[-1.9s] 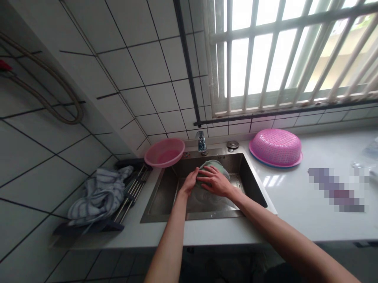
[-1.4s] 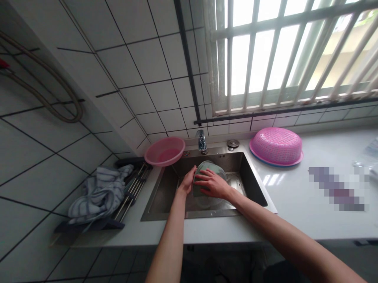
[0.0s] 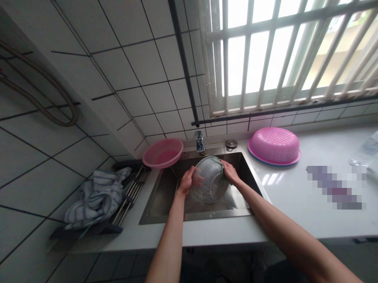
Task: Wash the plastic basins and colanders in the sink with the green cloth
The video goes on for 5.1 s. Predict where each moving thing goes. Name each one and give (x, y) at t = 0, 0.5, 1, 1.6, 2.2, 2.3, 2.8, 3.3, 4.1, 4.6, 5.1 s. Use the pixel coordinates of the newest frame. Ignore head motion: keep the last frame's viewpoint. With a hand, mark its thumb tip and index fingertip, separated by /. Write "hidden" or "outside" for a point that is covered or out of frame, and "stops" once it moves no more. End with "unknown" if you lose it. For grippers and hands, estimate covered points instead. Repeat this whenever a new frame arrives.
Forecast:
translucent white plastic colander: (210, 180) (209, 181) (211, 182) (207, 188) (209, 182) (209, 182) (210, 186) (210, 181) (210, 179) stops
green cloth: (219, 161) (203, 171) (216, 164) (207, 170) (202, 174) (206, 170) (201, 178) (213, 165) (220, 163) (218, 162) (205, 172)
left hand: (194, 165)/(199, 170) (194, 167)/(196, 172) (196, 167)/(202, 172) (200, 171)/(204, 175) (198, 172)/(201, 170) (197, 171)/(199, 171) (197, 166)/(202, 172) (195, 166)/(199, 173) (194, 166)/(198, 171) (191, 165)/(194, 170) (194, 166)/(195, 170)
right hand: (223, 161)/(219, 160) (198, 194)/(190, 192) (221, 163)/(217, 162) (211, 171)/(208, 165) (202, 182)/(196, 175) (201, 187)/(194, 182) (205, 175)/(201, 170) (217, 162)/(213, 159) (222, 160)/(217, 160) (220, 160)/(216, 156) (196, 196)/(189, 197)

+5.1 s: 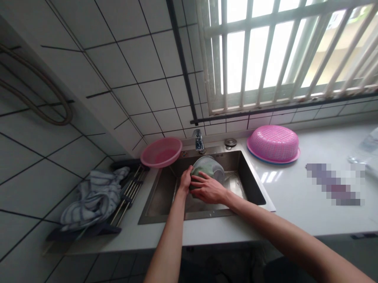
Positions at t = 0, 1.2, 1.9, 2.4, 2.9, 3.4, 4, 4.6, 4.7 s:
translucent white plastic colander: (207, 177) (212, 183) (207, 186) (207, 183) (204, 178) (204, 179) (204, 179) (202, 183) (203, 183)
green cloth: (204, 171) (214, 165) (205, 171) (204, 165) (203, 167) (201, 169) (202, 171) (215, 185) (219, 190)
left hand: (193, 165)/(194, 169) (202, 170)/(205, 172) (199, 171)/(204, 169) (192, 165)/(196, 167) (184, 166)/(187, 172) (183, 167)/(187, 173) (183, 166)/(186, 173) (184, 167)/(186, 174) (187, 166)/(189, 173)
right hand: (195, 195)/(188, 196) (218, 163)/(215, 160) (208, 171)/(204, 164) (204, 174)/(199, 166) (198, 181)/(193, 168) (196, 186)/(191, 172) (196, 191)/(193, 173) (213, 180)/(212, 182) (215, 178)/(215, 181)

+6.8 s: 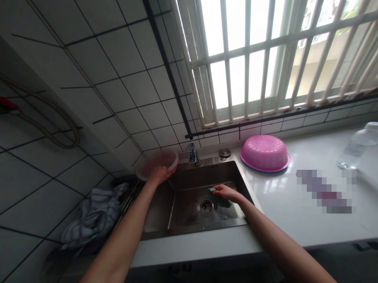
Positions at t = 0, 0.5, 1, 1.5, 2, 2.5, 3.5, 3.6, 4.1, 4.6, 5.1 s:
green cloth: (220, 197) (226, 191) (263, 169) (263, 150) (269, 145) (219, 177) (218, 182) (218, 182) hidden hidden hidden
pink plastic colander: (265, 153) (265, 153) (264, 153) (268, 140) (237, 147) (201, 194) (206, 199) (205, 199) (207, 193) (205, 194) (200, 191)
left hand: (174, 171)/(167, 172) (185, 174)/(184, 167) (192, 191)/(195, 193) (191, 191)/(195, 193) (188, 190)/(192, 189) (188, 158)/(187, 145) (193, 185)/(193, 180) (191, 184)/(193, 182) (193, 188)/(191, 178) (193, 188)/(190, 177) (185, 183)/(186, 178)
right hand: (213, 194)/(214, 196) (215, 185)/(220, 185) (245, 166)/(247, 165) (261, 145)/(260, 144) (256, 138)/(263, 142) (214, 178)/(216, 178) (213, 182)/(213, 181) (212, 182)/(212, 179) (218, 179)/(214, 174) (220, 181)/(217, 179) (220, 186)/(219, 185)

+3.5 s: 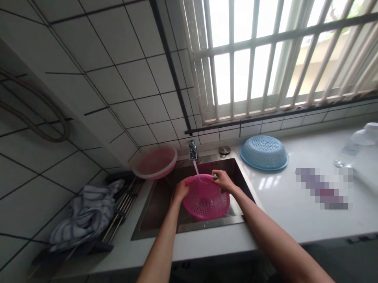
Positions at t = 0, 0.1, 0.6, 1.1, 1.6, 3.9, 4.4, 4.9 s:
pink plastic colander: (206, 197) (204, 196) (206, 191) (204, 192) (199, 188) (211, 183) (205, 187) (200, 190)
left hand: (192, 182)/(192, 177) (189, 182)/(191, 180) (192, 186)/(190, 176) (192, 185)/(189, 174) (184, 181)/(184, 175) (198, 190)/(197, 189) unknown
right hand: (212, 179)/(212, 178) (211, 180)/(212, 177) (218, 177)/(214, 172) (219, 179)/(216, 177) (219, 184)/(218, 183) unknown

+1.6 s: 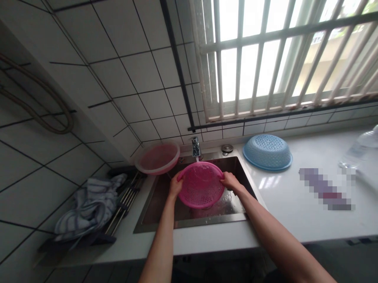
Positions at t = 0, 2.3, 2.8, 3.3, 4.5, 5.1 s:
green cloth: hidden hidden (219, 181) hidden (214, 176) (206, 195)
pink plastic colander: (201, 185) (213, 180) (207, 183) (202, 186) (204, 188) (211, 185)
left hand: (186, 177)/(186, 171) (200, 186)/(199, 186) unknown

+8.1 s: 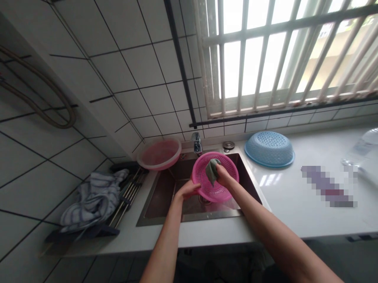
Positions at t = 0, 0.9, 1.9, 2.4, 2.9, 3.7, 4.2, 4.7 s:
green cloth: (212, 171) (201, 186) (207, 169) (210, 166) (202, 180) (211, 166) stops
pink plastic colander: (216, 177) (215, 175) (222, 181) (223, 180) (220, 183) (223, 181) stops
left hand: (205, 185)/(203, 176) (198, 172)/(203, 175) (201, 172)/(205, 170) (206, 177)/(205, 169) (201, 171)/(204, 170) (206, 175)/(208, 170) (212, 183)/(206, 167) (213, 186)/(207, 172)
right hand: (211, 162)/(210, 168) (199, 184)/(198, 183) (206, 171)/(205, 170) (208, 168)/(207, 166) (202, 178)/(201, 177) (209, 167)/(209, 166) unknown

